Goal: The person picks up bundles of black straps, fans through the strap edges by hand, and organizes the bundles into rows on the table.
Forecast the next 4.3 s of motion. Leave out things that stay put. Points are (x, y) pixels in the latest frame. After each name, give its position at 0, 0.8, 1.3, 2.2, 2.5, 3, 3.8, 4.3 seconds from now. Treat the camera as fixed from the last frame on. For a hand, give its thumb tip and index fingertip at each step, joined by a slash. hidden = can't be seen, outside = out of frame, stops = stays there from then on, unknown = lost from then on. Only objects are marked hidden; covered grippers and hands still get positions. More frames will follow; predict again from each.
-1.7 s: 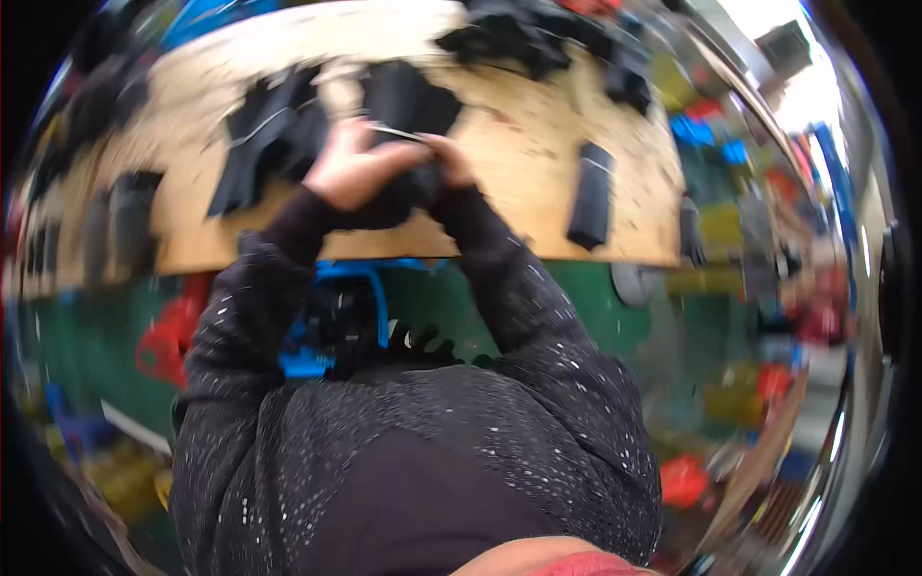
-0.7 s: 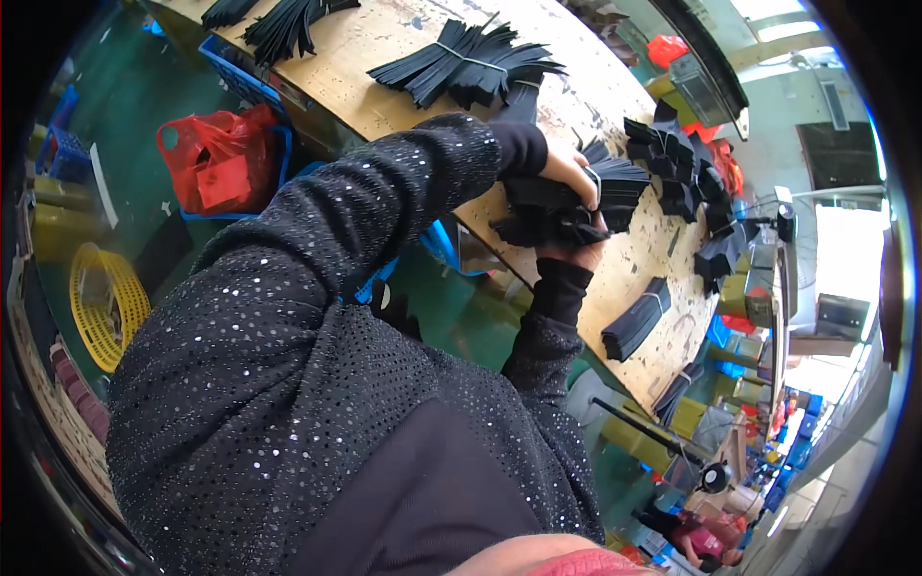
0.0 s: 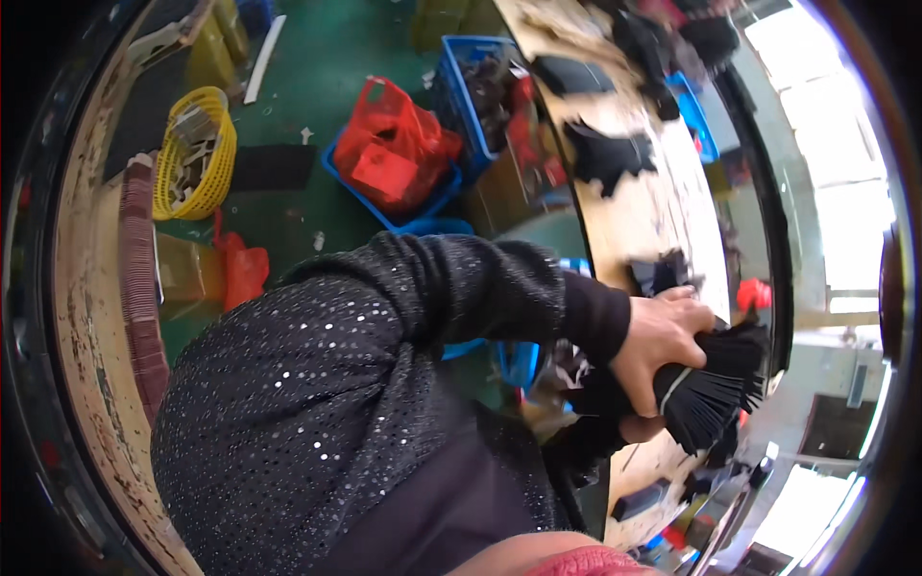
wide bundle of black straps: (680, 383) (397, 22) (489, 32) outside outside (570, 11) (524, 2) outside
left hand: (642, 409)/(678, 370) (374, 40)/(388, 13) (460, 27)/(483, 24) outside outside (570, 8)/(572, 20) (539, 1)/outside outside
right hand: (645, 377)/(641, 345) (417, 45)/(403, 32) (490, 61)/(491, 55) outside outside (581, 52)/(575, 58) (578, 47)/(580, 67) (578, 44)/(580, 65)

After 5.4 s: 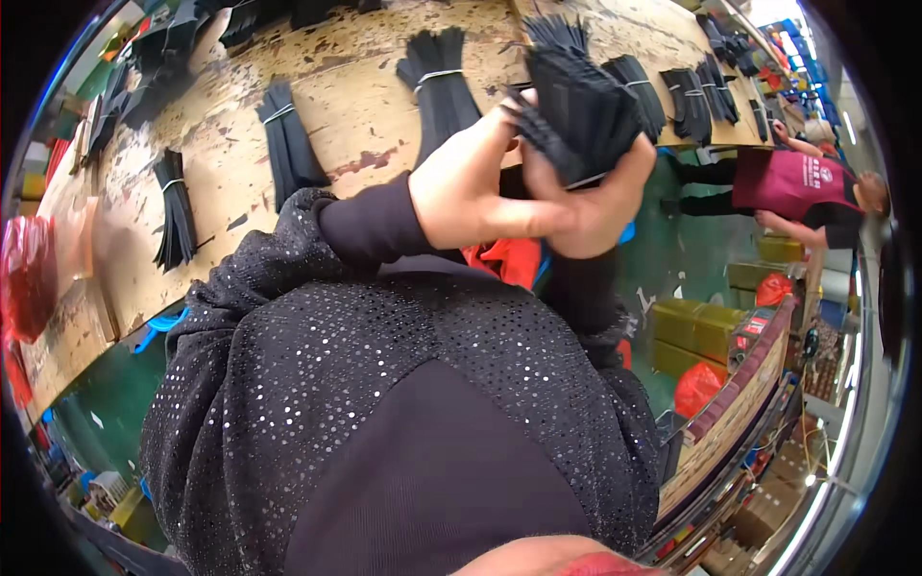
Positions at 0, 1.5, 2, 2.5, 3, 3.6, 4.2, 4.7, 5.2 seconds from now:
black strap bundle with white markings: (576, 115) (405, 153) (416, 145) (429, 140) (433, 157) (440, 171) (428, 179) stops
left hand: (564, 225)/(559, 106) (405, 222)/(373, 123) (412, 198)/(368, 119) (422, 177)/(382, 110) (429, 196)/(392, 121) (416, 210)/(398, 132) (402, 228)/(373, 141) stops
right hand: (534, 145)/(603, 118) (364, 218)/(411, 141) (395, 200)/(425, 151) (393, 193)/(438, 144) (397, 212)/(434, 150) (383, 224)/(422, 156) (369, 233)/(402, 180) (372, 239)/(434, 164) (373, 230)/(431, 164)

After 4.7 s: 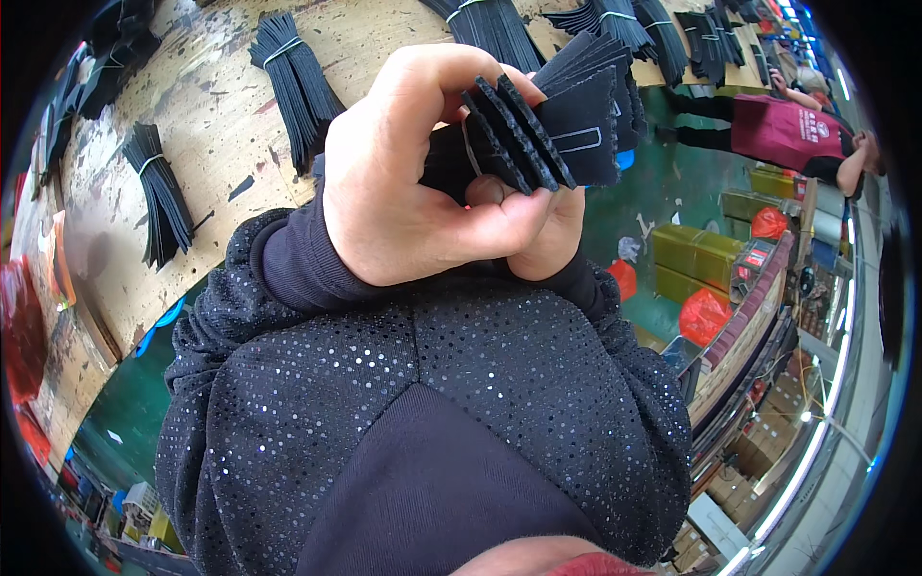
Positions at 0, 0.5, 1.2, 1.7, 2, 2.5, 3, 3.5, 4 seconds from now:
wide bundle of black straps: (487, 20) (487, 20) (487, 20) (487, 20) (487, 20) (487, 20) (487, 20) (519, 11) (400, 14)
black strap bundle with white markings: (547, 122) (543, 115) (536, 113) (608, 165) (623, 120) (623, 101) (631, 119) (607, 62) (438, 32)
thin bundle of black straps: (158, 190) (158, 190) (158, 190) (158, 190) (156, 186) (136, 212) stops
medium bundle of black straps: (295, 82) (295, 82) (295, 82) (295, 82) (295, 82) (295, 82) (211, 121) (209, 141) (209, 141)
left hand: (514, 186)/(497, 69) (510, 180)/(488, 67) (506, 179)/(460, 97) (249, 151)/(180, 119) (194, 183)/(151, 168) (252, 107)/(182, 92) (243, 124)/(204, 76) (500, 12)/(437, 2) (389, 45)/(370, 28)
right hand: (460, 189)/(519, 97) (463, 178)/(516, 97) (513, 146)/(535, 104) (619, 164)/(611, 134) (630, 122)/(616, 88) (631, 104)/(616, 75) (634, 122)/(623, 93) (621, 55)/(575, 36) (442, 15)/(426, 25)

